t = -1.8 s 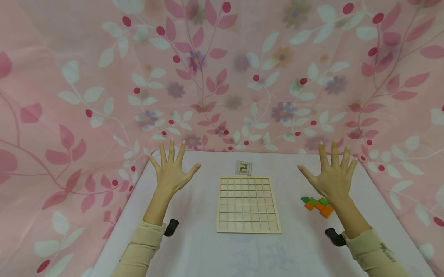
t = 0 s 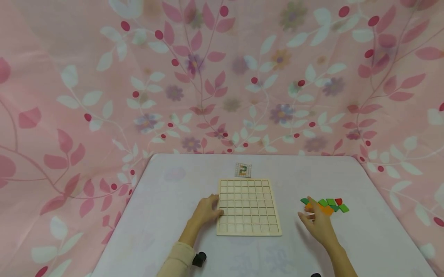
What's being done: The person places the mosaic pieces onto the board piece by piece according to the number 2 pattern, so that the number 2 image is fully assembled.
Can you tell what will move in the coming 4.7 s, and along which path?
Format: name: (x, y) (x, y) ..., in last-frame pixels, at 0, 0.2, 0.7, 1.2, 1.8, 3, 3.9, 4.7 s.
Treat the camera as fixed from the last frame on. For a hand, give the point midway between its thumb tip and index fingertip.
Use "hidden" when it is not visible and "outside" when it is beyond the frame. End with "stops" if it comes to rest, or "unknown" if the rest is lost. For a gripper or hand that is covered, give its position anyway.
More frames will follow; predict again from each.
dark green quarter-circle tile: (304, 201) (304, 201) (304, 201) (304, 201) (303, 201) (289, 203) (286, 202) (264, 188)
right hand: (303, 206) (303, 211) (323, 202) (307, 198) (302, 204) (292, 206) (285, 205) (263, 190)

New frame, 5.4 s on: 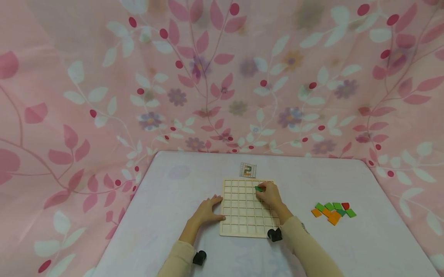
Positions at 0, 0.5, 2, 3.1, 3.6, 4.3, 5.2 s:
green square tile: (337, 205) (337, 205) (336, 206) (330, 204) (311, 194) (258, 189) (249, 190)
right hand: (256, 190) (254, 192) (334, 205) (332, 205) (310, 196) (256, 191) (247, 191)

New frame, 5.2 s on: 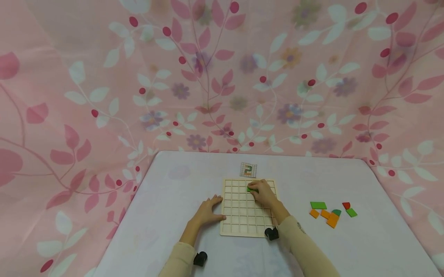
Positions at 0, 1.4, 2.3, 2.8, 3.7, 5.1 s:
orange square tile: (332, 223) (332, 223) (332, 223) (332, 223) (332, 223) (323, 211)
right hand: (248, 190) (279, 188) (325, 210) (340, 210) (354, 213) (322, 214)

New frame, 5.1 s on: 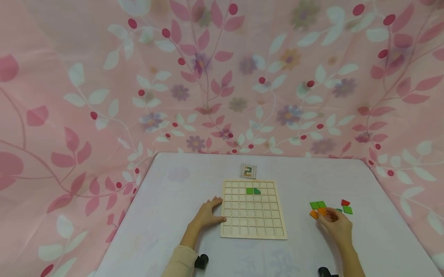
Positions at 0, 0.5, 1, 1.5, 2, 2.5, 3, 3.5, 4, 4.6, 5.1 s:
orange square tile: (323, 212) (289, 194) (258, 188) (244, 192) stops
right hand: (322, 214) (289, 196) (257, 190) (242, 194) (239, 193) (241, 191) (237, 193) (258, 191) (308, 202) (334, 209) (328, 206)

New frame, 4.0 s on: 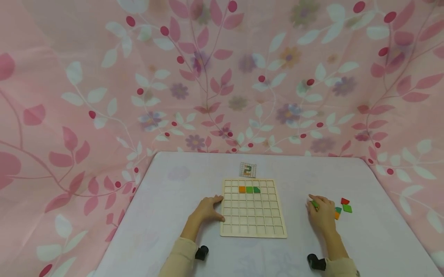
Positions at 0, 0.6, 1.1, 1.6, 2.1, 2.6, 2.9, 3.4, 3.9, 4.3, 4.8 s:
green square tile: (321, 203) (321, 203) (321, 203) (320, 203) (305, 198) (267, 195) (259, 193) (257, 196) stops
right hand: (308, 200) (333, 207) (327, 205) (320, 204) (303, 200) (265, 195) (258, 194) stops

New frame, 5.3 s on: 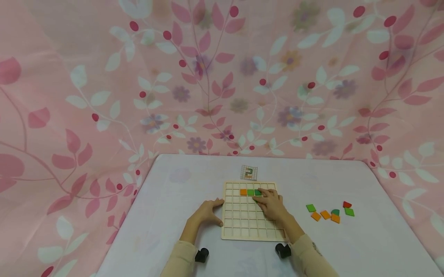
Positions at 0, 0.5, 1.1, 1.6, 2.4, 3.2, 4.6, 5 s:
green square tile: (349, 212) (349, 212) (351, 211) (352, 211) (349, 211) (334, 214) (332, 215) (327, 215)
right hand: (254, 201) (270, 197) (336, 202) (348, 209) (344, 208) (331, 212) (329, 217) (325, 216)

